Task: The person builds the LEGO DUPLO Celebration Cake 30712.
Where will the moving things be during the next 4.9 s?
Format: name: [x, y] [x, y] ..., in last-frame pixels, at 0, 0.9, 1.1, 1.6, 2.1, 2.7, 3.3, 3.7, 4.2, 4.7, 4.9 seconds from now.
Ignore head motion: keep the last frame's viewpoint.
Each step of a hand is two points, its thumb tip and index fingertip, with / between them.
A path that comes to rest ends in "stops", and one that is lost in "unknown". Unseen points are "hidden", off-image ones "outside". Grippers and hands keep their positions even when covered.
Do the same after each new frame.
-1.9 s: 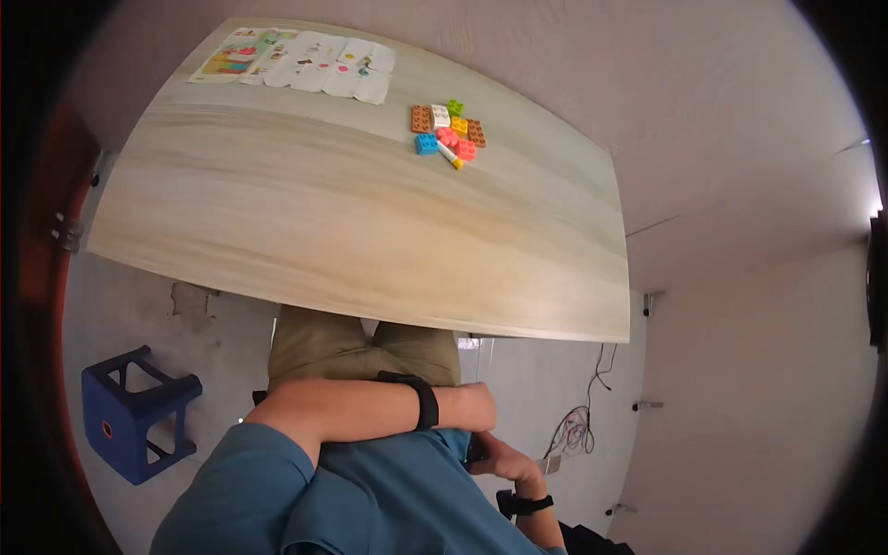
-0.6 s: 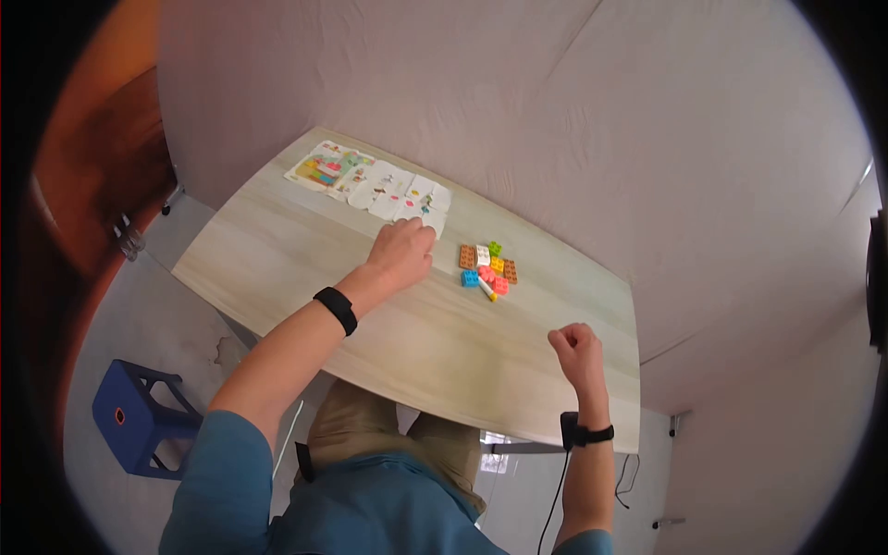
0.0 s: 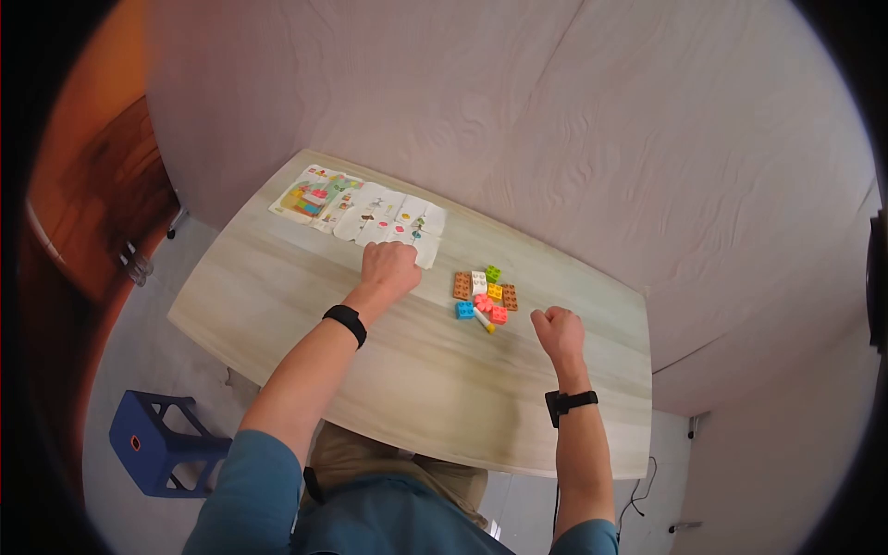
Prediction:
brown 2x4 plate: [509, 296] [509, 296] [509, 296] [509, 296] [509, 296] [509, 296] [509, 296] [511, 295] [515, 310] [451, 362] [454, 371]
coral square brick: [498, 315] [498, 315] [498, 315] [498, 315] [498, 315] [498, 315] [493, 332] [496, 326] stops
white toy candle with yellow flame: [484, 321] [484, 321] [484, 321] [484, 321] [484, 321] [484, 321] [488, 337] [494, 342] stops
left hand: [408, 263]/[406, 264] [422, 261]/[418, 264] [423, 261]/[419, 264] [425, 261]/[421, 265] [426, 264]/[422, 268] [448, 302]/[449, 283] [463, 329]/[467, 312] [469, 327]/[463, 298] [466, 326]/[459, 293] [454, 364]/[460, 328] [445, 368]/[444, 348]
right hand: [540, 310]/[545, 324] [541, 301]/[546, 315] [540, 301]/[546, 315] [542, 300]/[547, 314] [542, 300]/[548, 316] [535, 307]/[546, 291] [499, 334]/[491, 320] [511, 304]/[516, 288] [511, 314]/[518, 302] [456, 360]/[457, 340] [478, 345]/[475, 331]

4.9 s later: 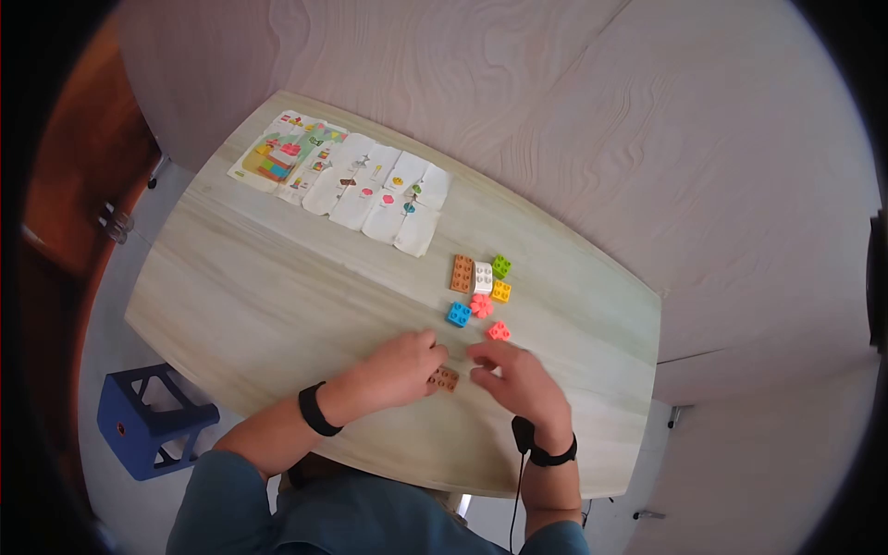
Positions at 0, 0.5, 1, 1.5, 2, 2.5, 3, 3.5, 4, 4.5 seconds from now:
blue square brick: [458, 315] [458, 315] [458, 315] [458, 315] [458, 315] [450, 323] [447, 333] stops
coral square brick: [498, 332] [498, 333] [496, 325] [505, 321] [500, 320] [501, 324] [500, 335] [502, 360] stops
lime green square brick: [501, 266] [501, 266] [501, 266] [501, 266] [501, 266] [501, 266] [499, 299] [496, 314] [488, 316] [488, 316]
white curved brick: [483, 277] [483, 277] [483, 277] [483, 277] [483, 277] [483, 277] [471, 299] stops
coral flower piece: [480, 305] [480, 305] [480, 305] [480, 305] [480, 305] [480, 305] [475, 326] [469, 329] stops
white toy candle with yellow flame: [493, 353] [493, 353] [493, 353] [493, 353] [493, 353] [493, 353] [493, 353] [493, 353] [459, 417] [529, 324]
left hand: [432, 387]/[433, 363] [430, 369]/[435, 351] [430, 370]/[437, 351] [439, 369]/[444, 338] [454, 342]/[467, 303] [443, 329]/[441, 308] [428, 335]/[437, 318] [431, 339]/[448, 313] [430, 341]/[446, 314] [430, 335]/[444, 321]
right hand: [475, 372]/[473, 352] [493, 334]/[497, 309] [501, 330]/[493, 310] [507, 332]/[501, 298] [504, 332]/[497, 291] [507, 320]/[506, 294] [495, 308]/[492, 288] [502, 324]/[500, 299] [457, 423]/[464, 395] [528, 327]/[533, 316]

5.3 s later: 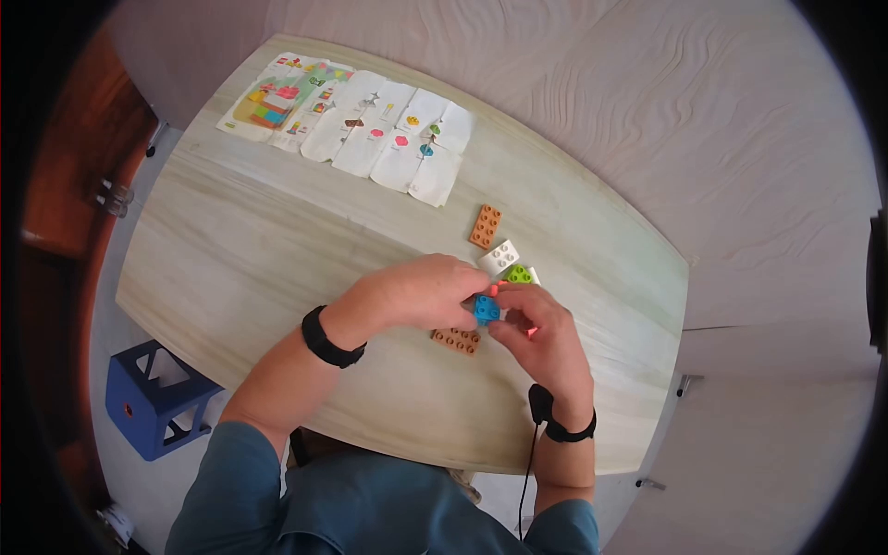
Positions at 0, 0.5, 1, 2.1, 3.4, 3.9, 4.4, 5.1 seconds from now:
blue square brick: [484, 308] [459, 336] [445, 336] [460, 334] [473, 352] stops
coral square brick: [533, 332] [533, 332] [533, 332] [484, 340] [485, 355] stops
lime green square brick: [519, 276] [519, 276] [519, 276] [519, 276] [514, 280] [528, 326] [521, 365] [523, 362]
left hand: [466, 318]/[469, 299] [430, 324]/[444, 309] [434, 323]/[442, 312] [431, 332]/[448, 317] [463, 364]/[470, 330] [461, 361]/[472, 330] [460, 365]/[465, 332] [444, 347]/[463, 330]
right hand: [495, 321]/[502, 297] [464, 348]/[472, 333] [455, 346]/[455, 334] [488, 350]/[496, 328] [523, 292]/[523, 275] [534, 341]/[538, 298] [543, 362]/[532, 339] [520, 375]/[533, 345]

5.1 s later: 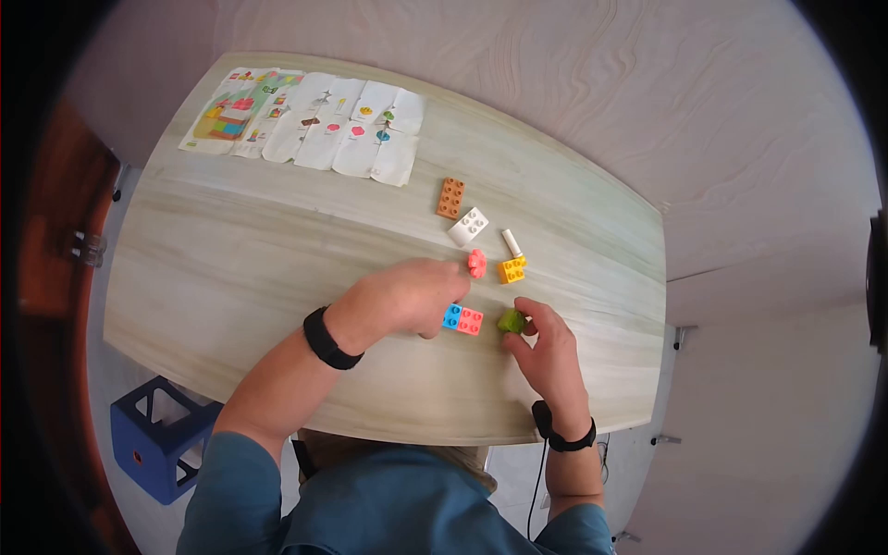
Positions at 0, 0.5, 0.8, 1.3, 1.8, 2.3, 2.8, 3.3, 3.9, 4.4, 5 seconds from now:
brown 2x4 plate: [451, 197] [451, 197] [451, 197] [451, 197] [451, 197] [451, 197] [451, 197] [451, 197] [436, 195] [510, 297] [506, 311]
lime green square brick: [512, 322] [449, 312] [452, 311] [456, 312] [458, 314] [458, 314] [461, 315] hidden hidden hidden hidden
yellow square brick: [512, 271] [512, 271] [512, 271] [512, 271] [505, 295] [482, 321] [474, 325] [479, 324] [470, 303] stops
left hand: [431, 319]/[446, 299] [423, 322]/[439, 300] [427, 329]/[439, 302] [434, 339]/[438, 301] [436, 333]/[438, 303] [433, 329]/[440, 300] [439, 330]/[446, 298] [455, 333]/[455, 310] [444, 315]/[441, 295] [442, 311]/[448, 292] [444, 318]/[449, 290]
right hand: [512, 335]/[518, 302] [454, 328]/[456, 306] [458, 326]/[460, 310] [520, 290]/[521, 267] [503, 303]/[508, 286] [482, 333]/[489, 308] [472, 335]/[474, 315] [506, 267]/[501, 255] [438, 206]/[456, 194] [515, 313]/[512, 286] [526, 319]/[517, 298]

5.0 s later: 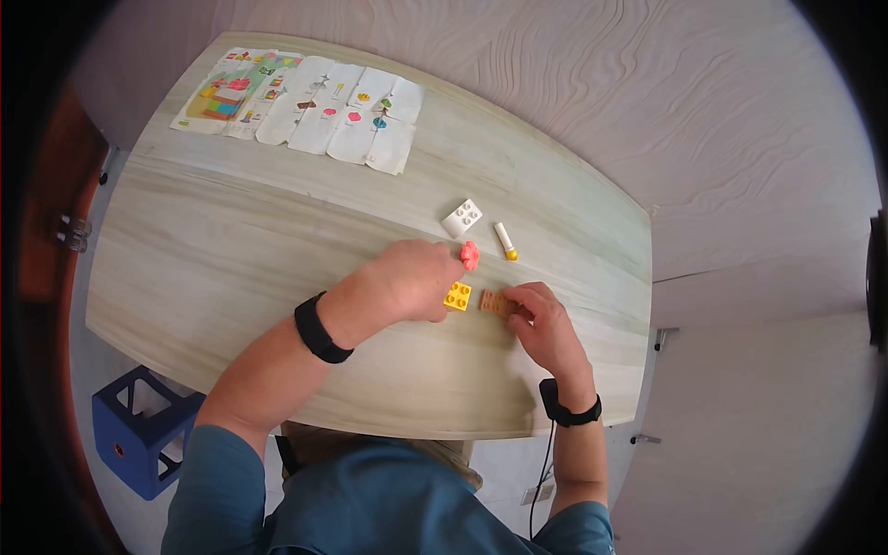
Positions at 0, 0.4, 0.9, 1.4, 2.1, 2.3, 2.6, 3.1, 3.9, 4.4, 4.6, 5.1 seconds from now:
brown 2x4 plate: [497, 304] [495, 315] [495, 306] [487, 292] [449, 286] [450, 291] [465, 296] [462, 302] [447, 295] hidden hidden hidden
white curved brick: [462, 218] [462, 218] [462, 218] [462, 218] [462, 218] [462, 218] [462, 218] [459, 221] [470, 287] [457, 295] [459, 299] [451, 280]
left hand: [435, 309]/[441, 280] [434, 308]/[440, 281] [434, 309]/[440, 280] [419, 292]/[436, 278] [418, 294]/[446, 266] [419, 294]/[444, 269] [438, 315]/[440, 285] [426, 307]/[430, 288] [416, 306]/[425, 282] [416, 307]/[421, 286] [435, 316]/[440, 292] [425, 295]/[423, 276]
right hand: [517, 313]/[508, 291] [516, 308]/[518, 285] [498, 322]/[504, 286] [491, 312]/[494, 277] [464, 308]/[461, 288] [464, 311]/[458, 292] [494, 289]/[492, 269] [479, 224]/[454, 199] [480, 307]/[485, 273] [470, 317]/[469, 287] [474, 320]/[464, 291] [477, 268]/[474, 247]

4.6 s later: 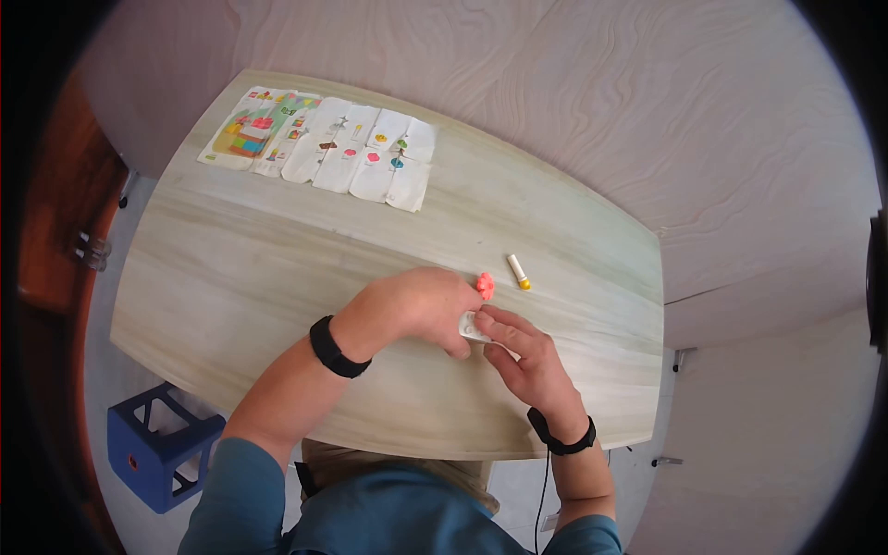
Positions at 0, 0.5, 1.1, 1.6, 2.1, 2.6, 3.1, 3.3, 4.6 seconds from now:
white curved brick: [475, 326] [466, 309] [465, 307] [470, 309] [474, 311] [473, 310] [471, 312] hidden hidden
coral flower piece: [484, 284] [485, 286] [478, 300] [470, 301] stops
white toy candle with yellow flame: [519, 272] [519, 272] [519, 272] [519, 272] [512, 270] [534, 289] [509, 300] [498, 296] [483, 292]
left hand: [453, 342]/[457, 320] [443, 323]/[441, 306] stops
right hand: [489, 345]/[479, 319] [491, 298]/[487, 278] [474, 315]/[482, 290] [470, 314]/[479, 290] [515, 280]/[520, 261] [541, 296]/[528, 270] [494, 299]/[496, 285] [485, 297]/[493, 284] [474, 297]/[482, 284]

